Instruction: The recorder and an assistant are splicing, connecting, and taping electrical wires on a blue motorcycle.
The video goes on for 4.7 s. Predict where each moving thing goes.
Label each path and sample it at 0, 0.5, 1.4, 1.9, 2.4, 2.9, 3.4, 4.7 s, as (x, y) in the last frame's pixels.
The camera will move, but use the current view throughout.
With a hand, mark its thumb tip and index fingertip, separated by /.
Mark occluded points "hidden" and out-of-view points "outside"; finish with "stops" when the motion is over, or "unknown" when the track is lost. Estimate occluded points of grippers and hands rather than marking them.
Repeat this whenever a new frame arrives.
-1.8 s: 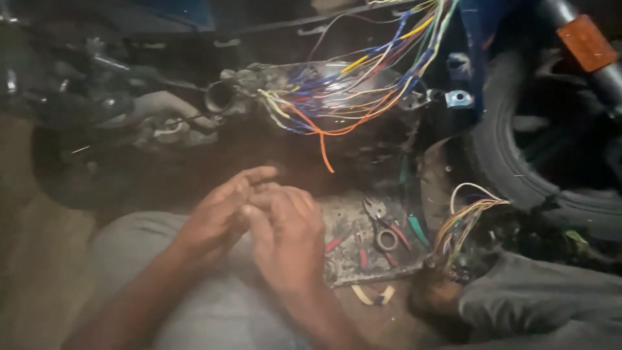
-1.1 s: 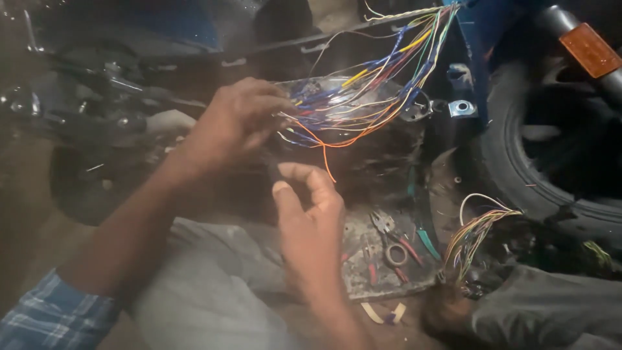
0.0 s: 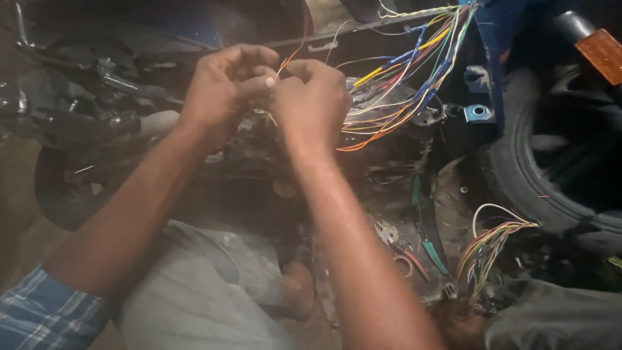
short orange wire: (302, 41) (283, 40) (278, 84) (272, 33) (284, 36) (303, 27) (258, 50) (312, 45)
multicolored wiring harness: (379, 97) (379, 91) (386, 94) (380, 94) (394, 100) (397, 99) (389, 106) (396, 106)
left hand: (272, 82)/(272, 59) (277, 86)/(281, 72) (280, 83)/(283, 78) (275, 69)/(281, 77) (276, 98)/(287, 86) (272, 90)/(268, 69) (269, 81)/(276, 83) (275, 101)/(280, 95)
right hand: (285, 78)/(290, 68) (283, 84)/(287, 78) (292, 65)/(303, 62) (264, 89)/(285, 72) (286, 72)/(288, 66) (297, 58)/(296, 61) (271, 95)/(285, 84) (294, 78)/(297, 94)

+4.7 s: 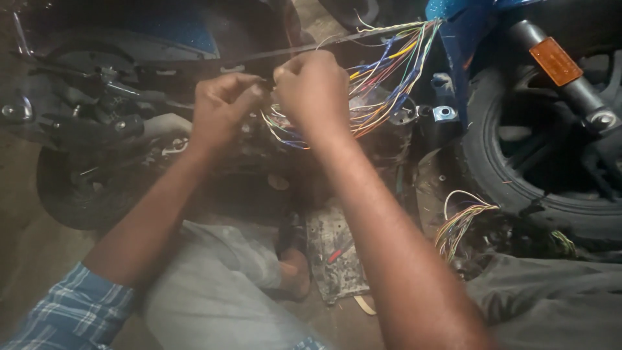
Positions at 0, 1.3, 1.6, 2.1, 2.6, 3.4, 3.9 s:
short orange wire: (289, 34) (247, 49) (270, 73) (278, 41) hidden hidden hidden
multicolored wiring harness: (374, 93) (372, 98) (372, 97) (372, 94) (379, 85) (386, 82) (386, 81)
left hand: (262, 92)/(267, 86) (263, 98)/(271, 92) (267, 96)/(275, 89) (270, 103)/(274, 89) (261, 78)/(267, 82) (277, 116)/(287, 105) (274, 102)/(272, 85)
right hand: (279, 69)/(283, 85) (268, 82)/(276, 75) (268, 96)/(283, 81) (270, 75)/(278, 100) (275, 85)/(289, 92) (283, 76)/(285, 75) (281, 88)/(290, 72)

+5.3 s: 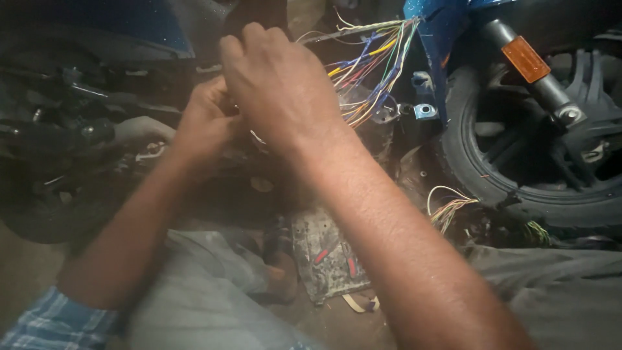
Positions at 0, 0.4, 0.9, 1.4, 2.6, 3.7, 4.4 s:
multicolored wiring harness: (360, 80) (358, 80) (361, 81) (360, 81) (324, 99) (361, 92) (338, 102)
left hand: (265, 112)/(271, 93) (241, 85)/(249, 94) (252, 100)/(258, 102) (252, 105)/(247, 107) (279, 137)/(274, 126) (255, 118)/(263, 108) (249, 126)/(254, 109)
right hand: (247, 76)/(246, 61) (235, 77)/(232, 50) (238, 81)/(229, 38) (242, 65)/(237, 28) (331, 110)/(354, 95) (286, 121)/(299, 110) (245, 137)/(254, 134)

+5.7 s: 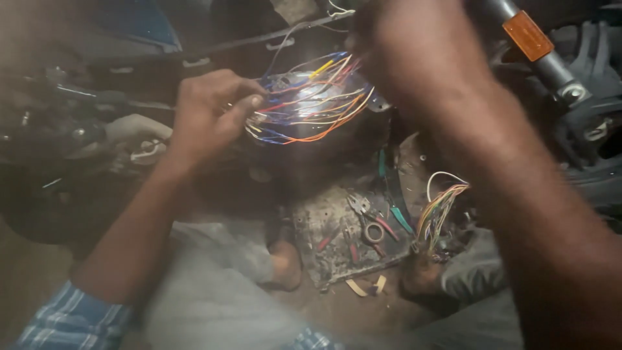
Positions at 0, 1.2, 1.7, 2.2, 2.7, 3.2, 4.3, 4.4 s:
teal-handled wire stripper: (396, 206) (396, 206) (396, 206) (396, 206) (396, 206) (388, 201) (305, 178) (304, 184)
multicolored wiring harness: (311, 99) (330, 97) stops
small red-handled cutter: (340, 241) (365, 255) (344, 257) (344, 252) (337, 241) (337, 241) hidden hidden
right hand: (360, 41)/(368, 38) (336, 248)/(336, 228) (330, 248)/(340, 224) (338, 236)/(343, 222) (376, 231)/(380, 226) (381, 215)/(389, 213) (283, 209)/(288, 189) (289, 218)/(291, 200)

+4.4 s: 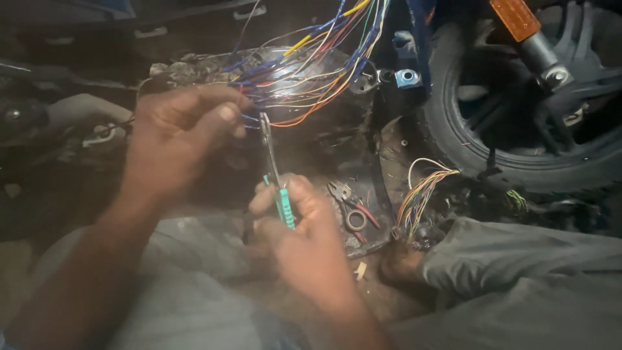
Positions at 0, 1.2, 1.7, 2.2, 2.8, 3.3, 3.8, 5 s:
teal-handled wire stripper: (277, 182) (274, 134) (268, 167) (268, 164) (284, 148) (284, 130) (281, 132) (293, 153)
short orange wire: hidden (209, 90) hidden hidden (223, 77) (231, 83) hidden (262, 92)
left hand: (232, 114)/(244, 106) (206, 95)/(217, 90) (227, 110)/(243, 97) (227, 113)/(237, 100) (214, 77)/(225, 73) (223, 87)/(232, 83) (215, 96)/(224, 89) (247, 106)/(259, 111)
right hand: (260, 223)/(262, 201) (287, 180)/(280, 130) (255, 214)/(237, 187) (274, 233)/(271, 219) (303, 196)/(295, 151) (303, 175)/(305, 136) (299, 177)/(306, 154) (282, 170)/(289, 130)

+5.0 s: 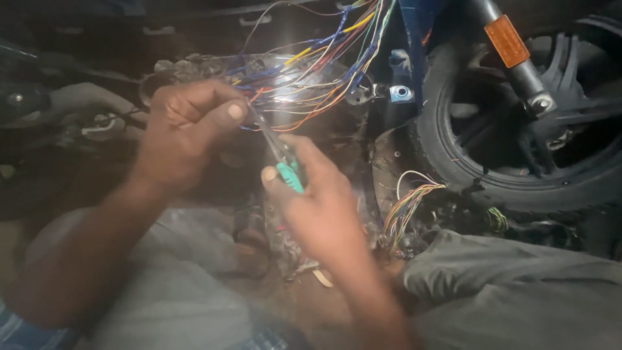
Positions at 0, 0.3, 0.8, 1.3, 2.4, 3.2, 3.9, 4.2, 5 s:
teal-handled wire stripper: (281, 158) (280, 158) (344, 186) (287, 151) (282, 163) (267, 164) (276, 170) (284, 163) (342, 212)
short orange wire: (255, 97) (251, 87) (238, 92) (253, 101) (258, 107) (244, 118) (253, 116) (260, 109) (230, 79)
left hand: (238, 110)/(251, 115) (234, 106)/(244, 110) (225, 108)/(241, 106) (240, 117)/(244, 115) (238, 120)/(248, 123) (224, 122)/(236, 133) (233, 128)/(243, 131) (244, 122)/(254, 127) (206, 91)/(224, 85)
right hand: (268, 174)/(279, 135) (260, 177)/(259, 143) (331, 198)/(332, 183) (295, 175)/(306, 118) (264, 182)/(264, 147) (269, 184)/(273, 120) (273, 184)/(271, 132) (262, 178)/(262, 137) (331, 221)/(340, 204)

